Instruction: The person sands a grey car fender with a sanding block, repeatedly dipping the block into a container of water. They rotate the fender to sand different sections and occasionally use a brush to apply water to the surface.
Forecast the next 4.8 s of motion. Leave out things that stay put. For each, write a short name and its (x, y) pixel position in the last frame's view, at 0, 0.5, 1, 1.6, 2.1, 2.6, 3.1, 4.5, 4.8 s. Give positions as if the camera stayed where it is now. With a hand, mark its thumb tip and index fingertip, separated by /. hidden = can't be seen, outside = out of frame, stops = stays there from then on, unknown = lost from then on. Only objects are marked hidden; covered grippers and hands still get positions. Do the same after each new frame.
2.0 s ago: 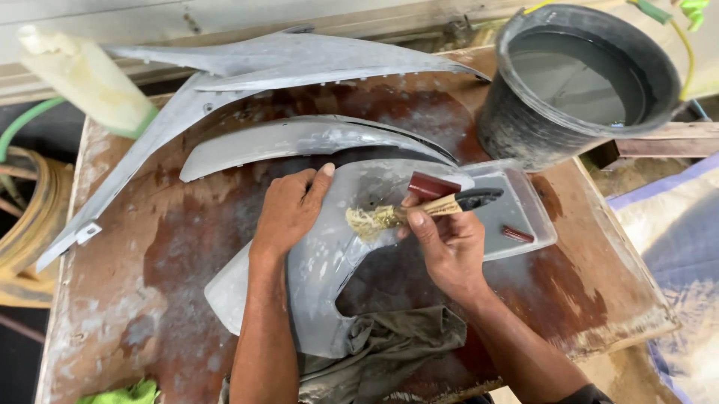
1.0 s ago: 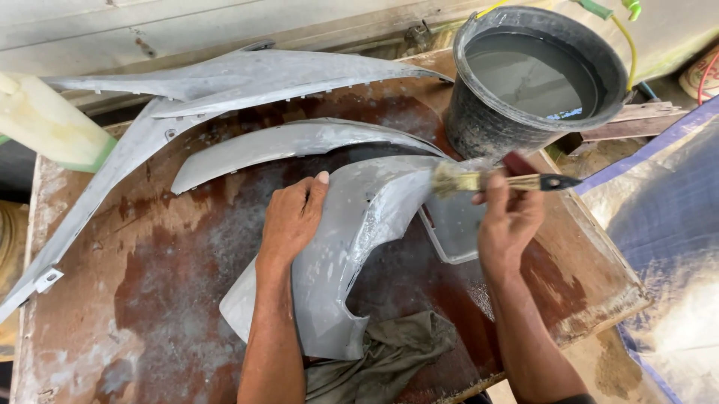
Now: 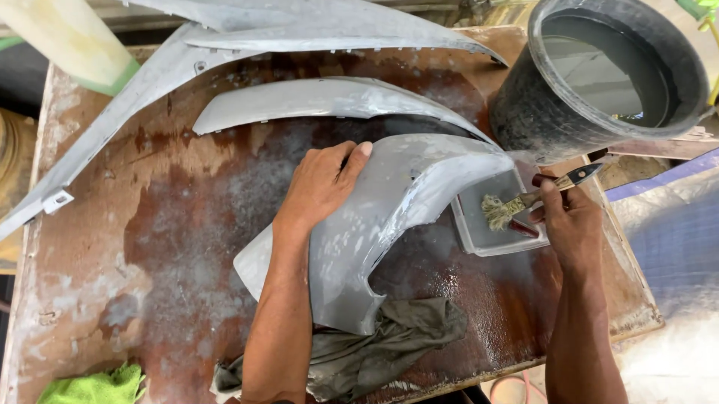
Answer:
wide grey fender panel: (362, 219) (360, 220) (349, 228) (349, 222) (350, 222) (357, 223) (361, 219) (360, 205) (363, 205)
paintbrush with black-tipped handle: (539, 194) (518, 194) (502, 196) stops
dark red sanding block: (544, 180) (559, 196) (419, 219) (382, 260) (377, 260) (379, 259) (377, 268) (417, 201) (439, 185)
left hand: (369, 145)/(348, 181) (367, 146)/(346, 183) (348, 153)/(350, 180) (349, 145)/(336, 183) (350, 146)/(340, 185) (356, 151)/(346, 187) (356, 150)/(346, 187) (351, 142)/(335, 183) (351, 141)/(333, 182)
right hand: (544, 188)/(537, 188) (548, 184)/(546, 205) (404, 238)/(407, 201) (372, 272)/(366, 259) (375, 273)/(364, 254) (371, 271)/(365, 252) (371, 282)/(362, 262) (408, 214)/(402, 188) (435, 195)/(430, 188)

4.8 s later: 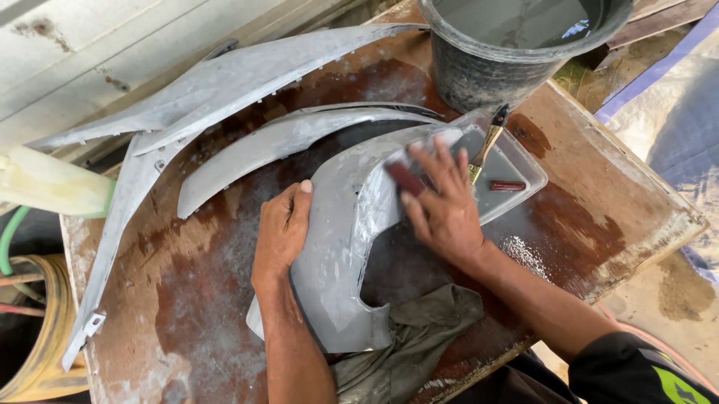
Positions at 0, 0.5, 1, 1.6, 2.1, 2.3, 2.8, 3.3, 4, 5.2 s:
dark red sanding block: (406, 178) (416, 161) (429, 148) (383, 225) (375, 252) (384, 210) (380, 223) (378, 222) (363, 290) (376, 313)
right hand: (403, 192)/(401, 183) (412, 177)/(410, 163) (422, 164)/(419, 157) (380, 240)/(376, 231) (374, 263)/(364, 253) (385, 223)/(376, 209) (381, 237)/(375, 225) (380, 234)/(367, 218) (366, 304)/(348, 293) (386, 324)/(366, 312)

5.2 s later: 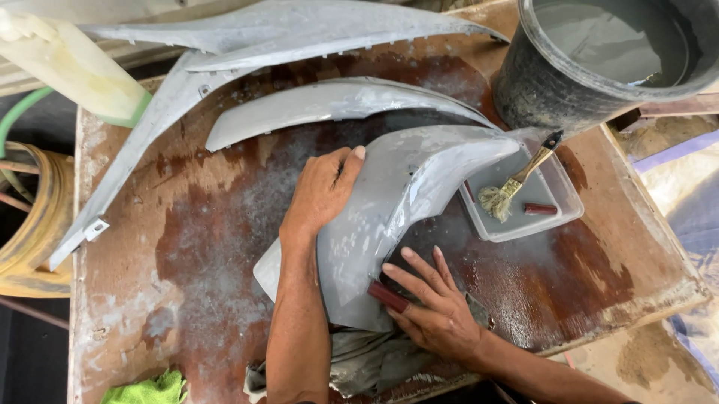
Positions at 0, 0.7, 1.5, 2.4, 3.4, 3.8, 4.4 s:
wide grey fender panel: (373, 210) (368, 216) (353, 229) stops
dark red sanding block: (389, 297) (400, 203) (349, 230) (369, 186) (343, 175) (362, 147) (344, 174)
left hand: (359, 154)/(348, 186) (348, 146)/(351, 187) (311, 136)/(364, 153) (309, 135)/(371, 156) (293, 127)/(350, 129) (265, 129)/(330, 130) (253, 130)/(321, 128)
right hand: (394, 310)/(380, 293) (394, 223)/(404, 222) (351, 247)/(359, 246) (370, 209)/(378, 215) (343, 198)/(354, 203) (364, 166)/(372, 173) (343, 195)/(351, 197)

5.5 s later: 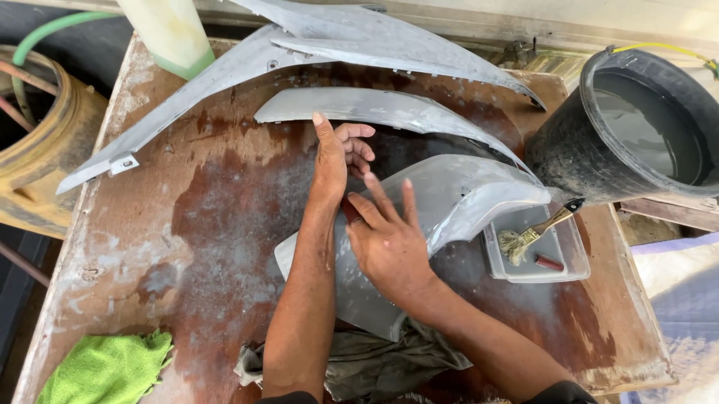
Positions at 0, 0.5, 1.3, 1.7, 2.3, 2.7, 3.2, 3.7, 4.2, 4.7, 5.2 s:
wide grey fender panel: (391, 230) (391, 228) (384, 231) (392, 229) (384, 226) (390, 225) (403, 222) (420, 227) stops
dark red sanding block: (352, 210) (367, 203) (402, 181) (366, 204) (403, 184) (361, 212) (389, 212) (545, 188) (539, 187) (523, 179) (512, 173)
left hand: (314, 118)/(371, 133) (313, 118)/(371, 132) (313, 118)/(369, 132) (321, 118)/(374, 135) (322, 116)/(375, 134) (321, 115)/(373, 134) (395, 135)/(415, 165) (447, 157)/(419, 178) (436, 151)/(413, 189) (428, 150)/(412, 191) (428, 151)/(413, 192)
right hand: (354, 226)/(353, 219) (361, 222)/(358, 220) (397, 202)/(401, 212) (371, 216)/(372, 216) (402, 205)/(402, 208) (367, 227)/(366, 224) (387, 228)/(389, 228) (540, 196)/(531, 211) (532, 194)/(525, 206) (515, 189)/(510, 202) (503, 182)/(495, 196)

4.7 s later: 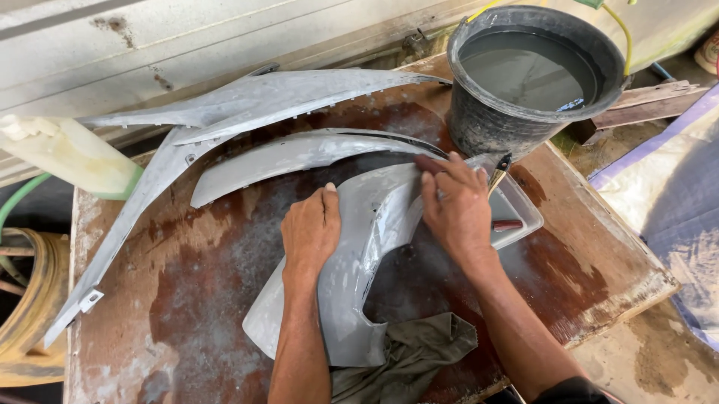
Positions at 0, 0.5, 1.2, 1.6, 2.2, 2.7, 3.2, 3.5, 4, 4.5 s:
dark red sanding block: (429, 165) (411, 167) (446, 165) (420, 162) (404, 163) (411, 163) (415, 163) (353, 179) (358, 175) (387, 182)
right hand: (426, 177)/(429, 189) (406, 179)/(408, 193) (444, 174)/(443, 187) (417, 174)/(421, 187) (397, 178)/(400, 188) (408, 176)/(408, 186) (412, 175)/(414, 185) (353, 196)/(360, 203) (357, 191)/(362, 197) (385, 195)/(390, 209)

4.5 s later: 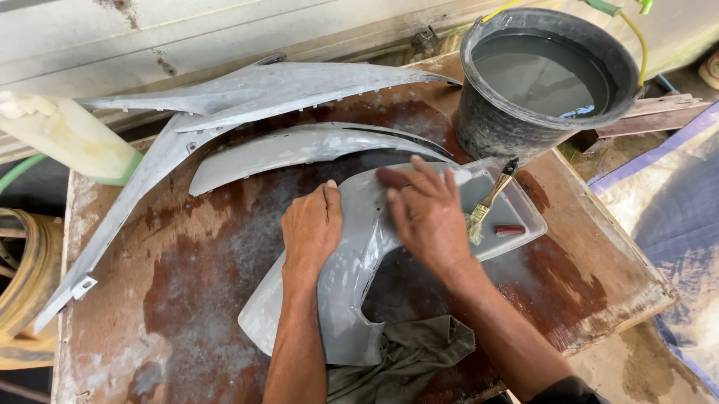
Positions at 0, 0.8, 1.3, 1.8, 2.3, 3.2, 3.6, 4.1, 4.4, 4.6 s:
dark red sanding block: (392, 177) (464, 163) (464, 160) (452, 157) (458, 156) (401, 188) (396, 219) (381, 248) (444, 181) (388, 232)
right hand: (390, 190)/(394, 205) (461, 172)/(454, 188) (461, 167)/(457, 183) (451, 165)/(451, 178) (460, 167)/(455, 187) (398, 199)/(393, 204) (393, 241)/(383, 204) (379, 268)/(368, 240) (436, 199)/(434, 204) (385, 245)/(379, 235)

